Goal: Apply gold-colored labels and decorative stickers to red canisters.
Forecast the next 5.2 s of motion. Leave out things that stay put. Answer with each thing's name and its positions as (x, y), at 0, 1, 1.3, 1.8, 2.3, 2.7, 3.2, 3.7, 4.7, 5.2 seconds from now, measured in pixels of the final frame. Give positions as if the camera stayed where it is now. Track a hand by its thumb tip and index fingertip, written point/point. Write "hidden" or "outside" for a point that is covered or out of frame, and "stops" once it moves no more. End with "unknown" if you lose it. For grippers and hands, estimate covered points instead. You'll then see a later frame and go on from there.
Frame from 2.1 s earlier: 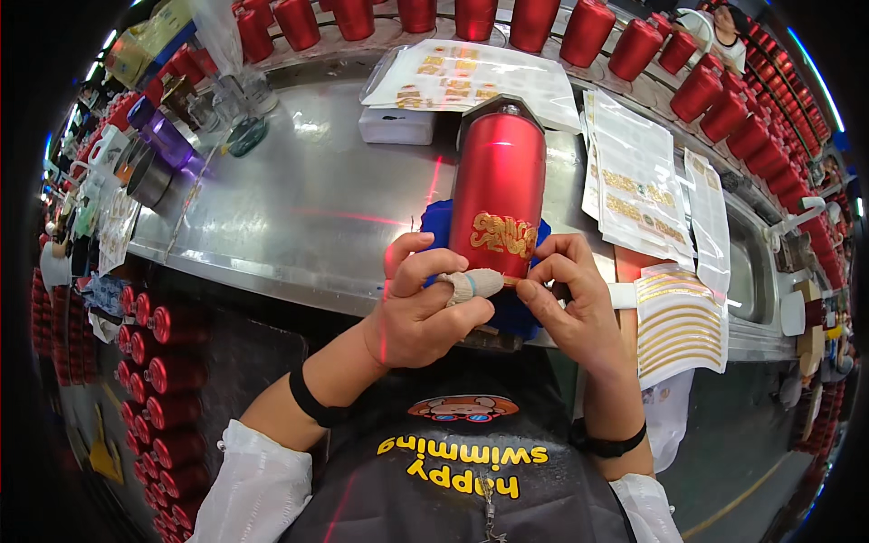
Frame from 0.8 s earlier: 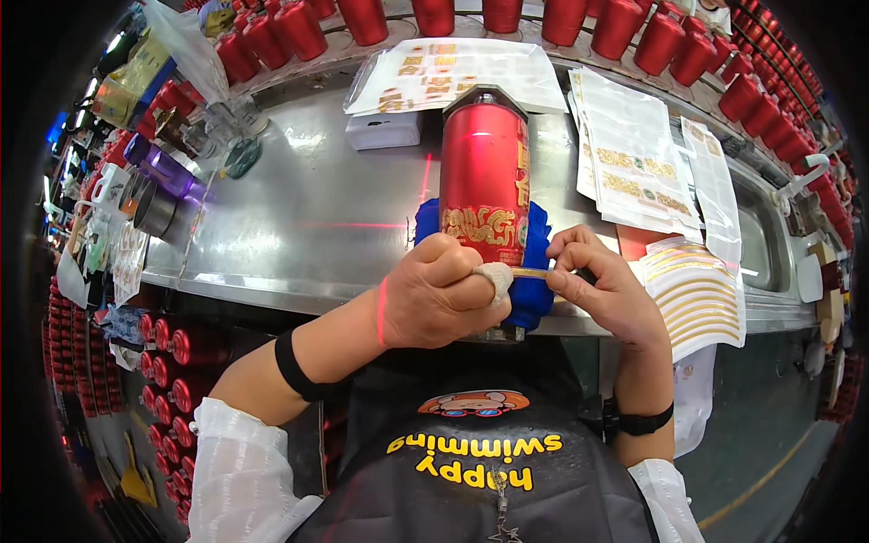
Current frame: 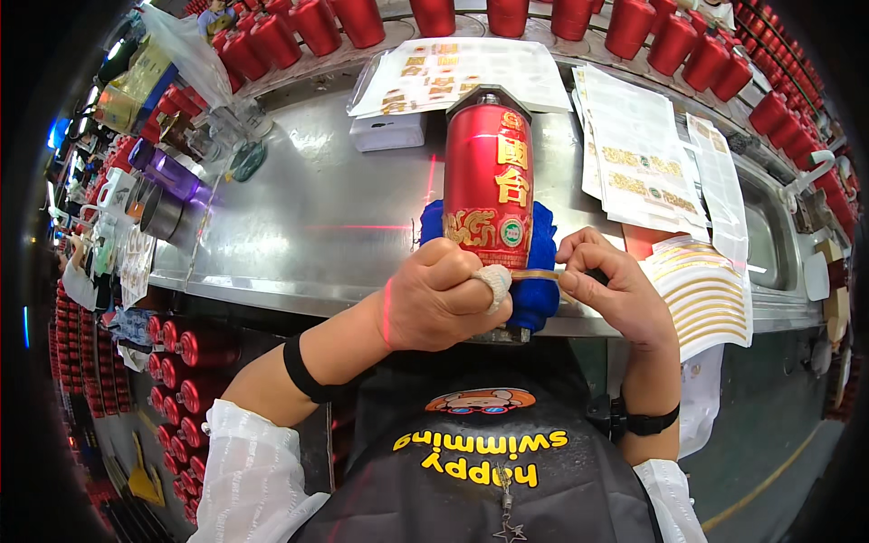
thin gold sticker strip: (531, 274) (524, 275) (514, 275) (512, 275) (515, 275) (520, 274) (524, 275) (518, 275) (504, 274) (483, 276)
left hand: (473, 305)/(491, 306) (470, 301)/(489, 305) (467, 303)/(478, 306) (465, 309)/(481, 306) (470, 304)/(490, 309) (469, 304)/(489, 303) (478, 298)/(495, 298) (471, 296)/(490, 301) (470, 303)/(485, 307) (494, 271)/(476, 220)
right hand: (559, 283)/(574, 288) (555, 284)/(571, 290) (552, 285)/(569, 290) (546, 284)/(564, 288) (542, 279)/(559, 283) (539, 278)/(559, 285) (537, 279)/(551, 282) (537, 283)/(551, 284) (526, 278)/(546, 278) (513, 292)/(535, 280)

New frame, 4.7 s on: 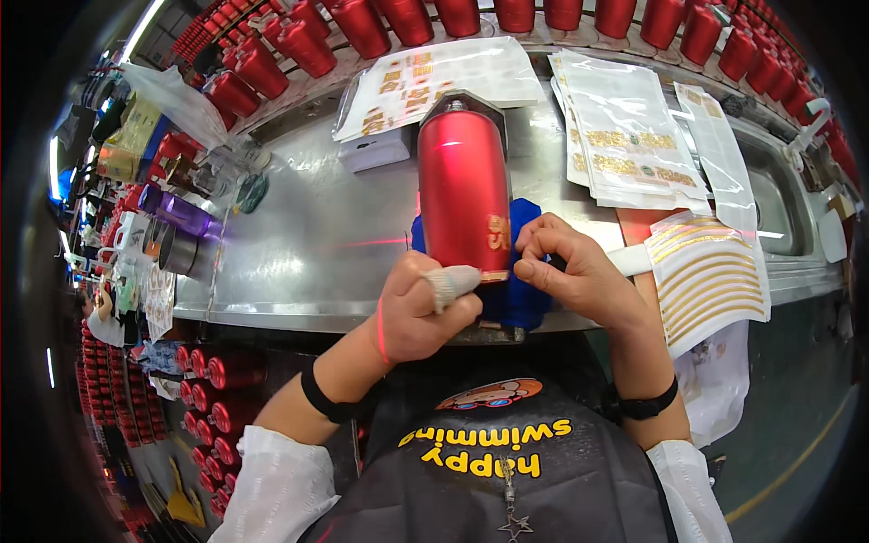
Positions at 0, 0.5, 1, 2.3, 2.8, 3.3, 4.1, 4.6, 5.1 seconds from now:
thin gold sticker strip: (493, 276) (470, 279) (476, 278) (470, 278) (468, 279) (466, 278) (462, 277) (483, 276) (470, 283)
dark green squeegee card: hidden hidden hidden hidden (536, 313) (539, 311) (534, 304) (534, 302) (557, 286)
left hand: (464, 307)/(476, 309) (481, 273)/(453, 227) (462, 295)/(441, 263) (480, 273)/(451, 222) (483, 272)/(457, 224) (482, 271)/(456, 223) (482, 273)/(451, 218) (468, 305)/(472, 293) (470, 303)/(493, 283)
right hand: (515, 277)/(537, 274) (504, 292)/(524, 277) (503, 291)/(523, 276) (535, 273)/(538, 253) (535, 294)/(528, 277) (537, 291)/(530, 275) (530, 283)/(524, 269) (533, 282)/(526, 267) (545, 262)/(542, 249)

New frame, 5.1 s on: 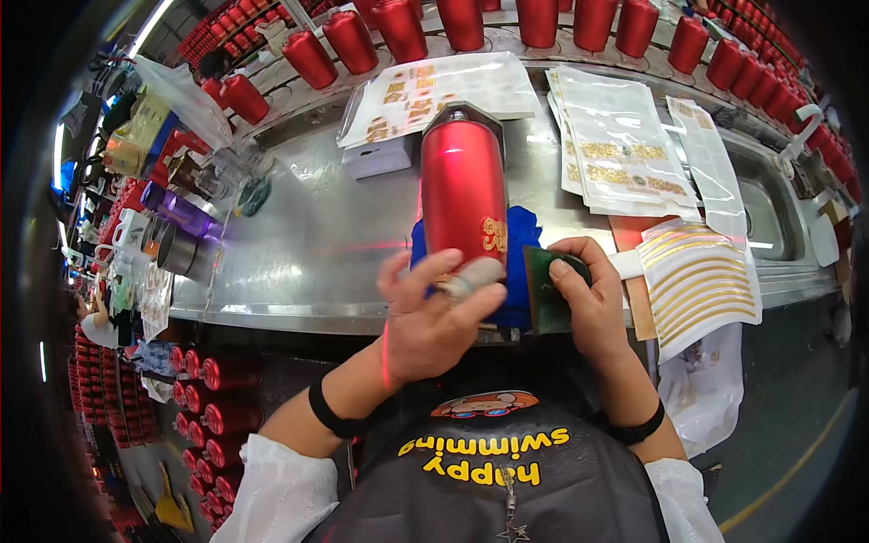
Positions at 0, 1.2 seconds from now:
dark green squeegee card: (551, 288) (520, 276)
left hand: (468, 304)/(490, 282) (481, 283)/(430, 203)
right hand: (540, 264)/(537, 253) (521, 257)/(525, 246)

